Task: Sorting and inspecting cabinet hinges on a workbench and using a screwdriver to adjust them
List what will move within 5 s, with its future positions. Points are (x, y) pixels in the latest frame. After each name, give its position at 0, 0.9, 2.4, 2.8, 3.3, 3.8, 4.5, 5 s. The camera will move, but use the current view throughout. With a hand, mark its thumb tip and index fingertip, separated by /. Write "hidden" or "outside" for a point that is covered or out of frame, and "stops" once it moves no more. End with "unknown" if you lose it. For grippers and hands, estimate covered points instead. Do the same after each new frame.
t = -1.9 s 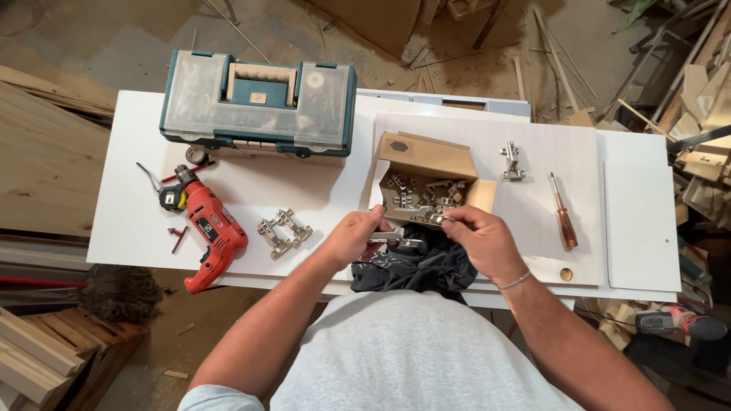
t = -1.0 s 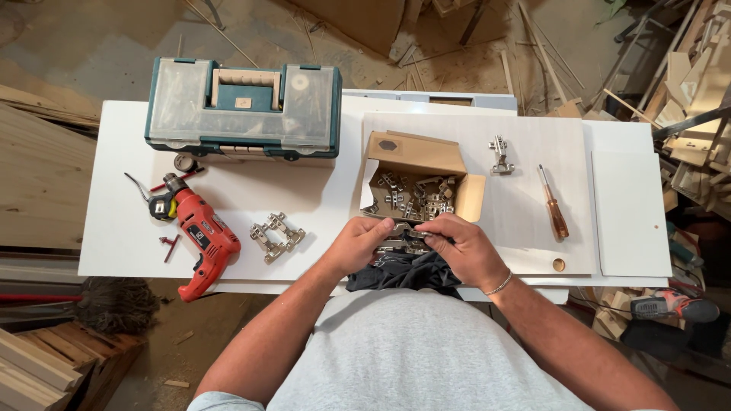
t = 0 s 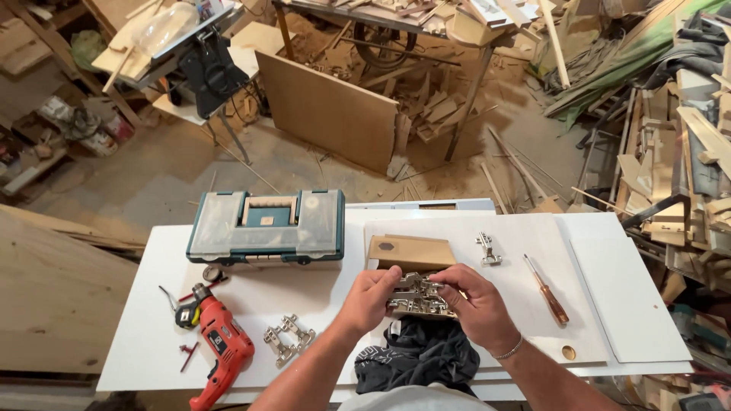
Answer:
silver cabinet hinge: (416, 284) (414, 285) (312, 217) stops
silver cabinet hinge: (409, 304) (408, 304) (375, 377) (339, 312) (340, 307) stops
left hand: (399, 268)/(395, 298) (392, 268)/(388, 300) (366, 386)/(366, 386) (331, 322)/(329, 314) (333, 313)/(330, 302) (339, 318)/(334, 312) (425, 303)/(422, 300) (409, 307)/(416, 294)
right hand: (438, 288)/(430, 280) (443, 291)/(428, 283) (323, 227)/(320, 209) (463, 313)/(466, 326) (438, 318)/(440, 315) (422, 287)/(424, 288) (423, 295)/(425, 299) (432, 304)/(427, 294)

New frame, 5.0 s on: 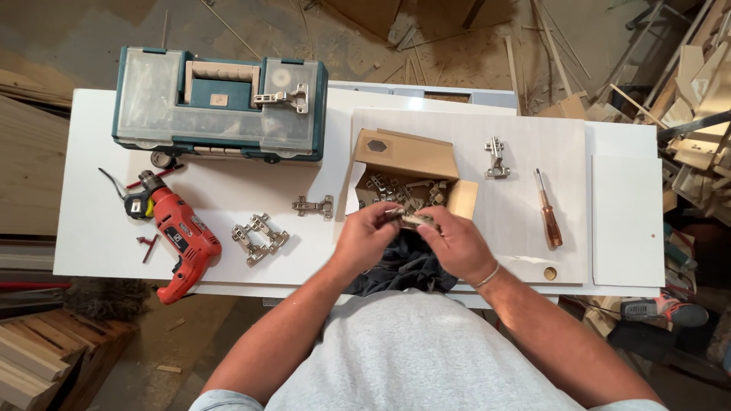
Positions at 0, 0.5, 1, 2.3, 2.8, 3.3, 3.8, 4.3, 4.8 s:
silver cabinet hinge: (410, 218) (415, 220) (414, 224) (279, 120) stops
silver cabinet hinge: hidden hidden hidden hidden hidden hidden (420, 231) (424, 245) (410, 252)
left hand: (394, 229)/(404, 213) (395, 227)/(404, 208) (391, 229)/(403, 212) (252, 116)/(248, 111) (358, 251)/(354, 248) (371, 268)/(366, 253) (389, 235)/(393, 223) (404, 235)/(406, 247) (401, 247)/(401, 256)
right hand: (422, 227)/(418, 215) (429, 228)/(423, 209) (441, 215)/(427, 209) (444, 237)/(433, 229) (471, 208)/(472, 199) (432, 195)/(436, 196) (435, 237)/(438, 238) (451, 237)/(437, 227) (434, 238)/(423, 231)

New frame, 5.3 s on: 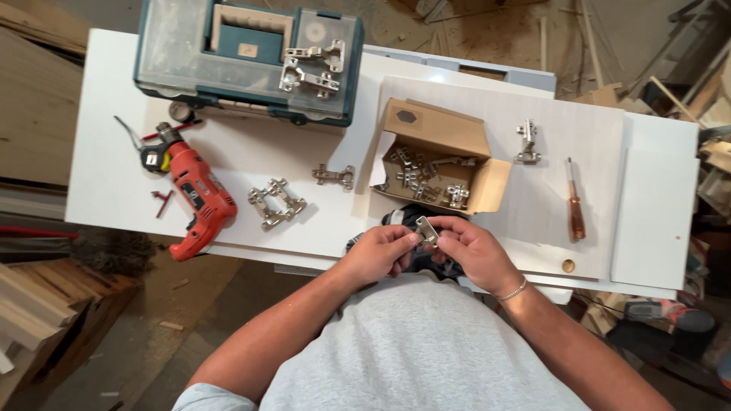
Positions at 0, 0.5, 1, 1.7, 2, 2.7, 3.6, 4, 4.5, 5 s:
silver cabinet hinge: (423, 234) (372, 231) (378, 225) (410, 236) hidden hidden (432, 262) (417, 269) (427, 267) (426, 228)
black cloth rag: (413, 242) (410, 243) (428, 250) (436, 244) (429, 240) (428, 246) (427, 242) (425, 244) (429, 246) (441, 257)
left hand: (414, 237)/(417, 246) (367, 237)/(370, 247) (375, 232)/(376, 243) (408, 244)/(408, 253) (412, 251)/(409, 262) (418, 266)/(413, 270) (427, 278)/(421, 268) (423, 276)/(417, 264) (423, 280)/(419, 269) (407, 260)/(412, 243)
right hand: (437, 241)/(427, 218) (433, 261)/(439, 257) (463, 258)/(471, 275) (422, 274)/(420, 260) (423, 262)/(438, 268) (434, 267)/(425, 270) (452, 226)/(438, 228) (438, 259)/(426, 244) (448, 253)/(432, 247) (456, 232)/(446, 223)

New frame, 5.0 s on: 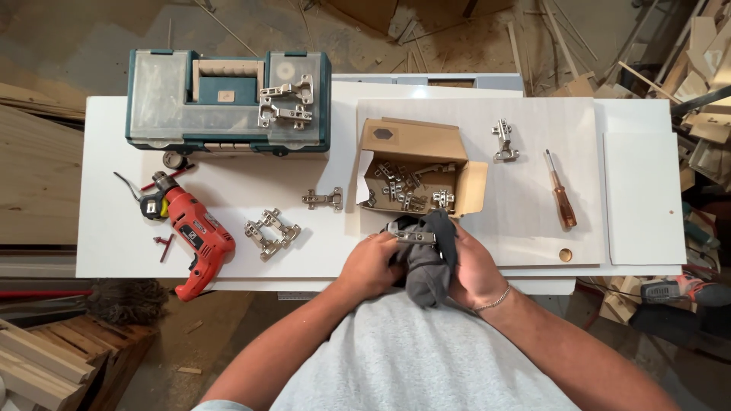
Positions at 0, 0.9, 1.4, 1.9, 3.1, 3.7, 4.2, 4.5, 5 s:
silver cabinet hinge: (412, 235) (410, 254) (409, 264) (401, 252) hidden (351, 264) (357, 264) (363, 259) (374, 246)
small metal hinge mounting plate: hidden hidden hidden hidden hidden hidden hidden (407, 207) (396, 238)
black cloth rag: (426, 260) (413, 257) (410, 263) (419, 258) (412, 254) (405, 254) stops
left hand: (400, 268)/(402, 251) (408, 283)/(403, 283) (380, 248)/(385, 260) (397, 249)/(407, 249) (393, 253)/(395, 269) (345, 234)/(347, 250) (356, 244)/(363, 248) (363, 239)/(369, 242) (386, 235)/(387, 239)
right hand: (439, 234)/(428, 227) (430, 259)/(419, 250) (436, 245)/(430, 241) (445, 235)/(438, 233) (411, 286)/(426, 290) (423, 221)/(425, 212) (409, 183)/(408, 173) (418, 208)/(412, 192) (417, 255)/(421, 238)

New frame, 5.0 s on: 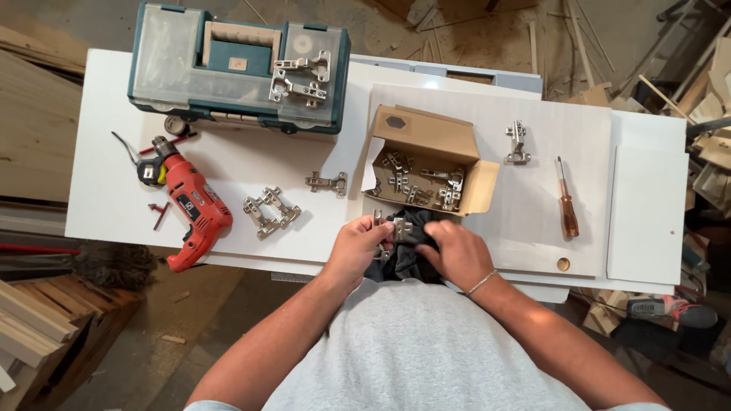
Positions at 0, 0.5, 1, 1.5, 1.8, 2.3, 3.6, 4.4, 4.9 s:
silver cabinet hinge: (379, 235) (384, 230) (377, 234) (389, 262) (398, 283) (405, 287) (394, 294) (393, 285) (390, 278)
small metal hinge mounting plate: (402, 229) (393, 225) (397, 252) (410, 242) (423, 229) (434, 235) (443, 251) (435, 250) (426, 252)
black cloth rag: (409, 247) (413, 248) (400, 253) (402, 268) stops
left hand: (392, 226)/(393, 230) (395, 239)/(395, 246) (392, 243)/(391, 247) (404, 246)/(404, 245) (408, 273)/(427, 258) (417, 280)/(438, 274) (412, 282)/(425, 282) (416, 276)/(424, 273) (406, 252)/(418, 271)
right hand: (420, 249)/(425, 232) (404, 244)/(395, 230) (416, 226)/(412, 218) (411, 243)/(407, 226) (427, 228)/(423, 212) (441, 233)/(436, 218) (453, 249)/(448, 242) (447, 250)/(443, 243) (435, 252)/(430, 248)

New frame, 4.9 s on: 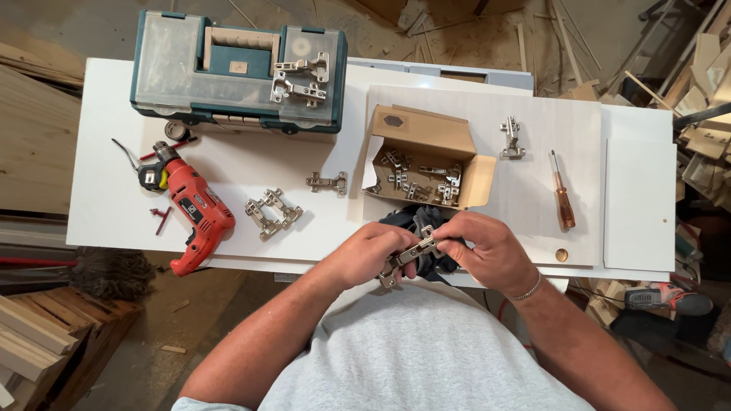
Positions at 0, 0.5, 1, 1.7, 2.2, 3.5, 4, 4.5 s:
silver cabinet hinge: (394, 268) (394, 264) (394, 267) (406, 266) (408, 228) (405, 239) (400, 228) (430, 247)
screwdriver with amber handle: (562, 192) (562, 192) (562, 192) (562, 192) (562, 192) (562, 192) (554, 186) (527, 191)
left hand: (409, 242)/(421, 261) (403, 248)/(417, 259) (406, 253)/(419, 260) (417, 251)/(423, 253) (409, 222)/(409, 221) (413, 238)/(405, 236) (403, 240)/(394, 234) (437, 264)/(425, 260)
right hand: (437, 241)/(432, 237) (448, 235)/(443, 231) (441, 242)/(437, 241) (434, 259)/(436, 250) (415, 245)/(411, 222) (435, 229)/(439, 219) (550, 202)/(559, 201) (499, 208)/(501, 193)

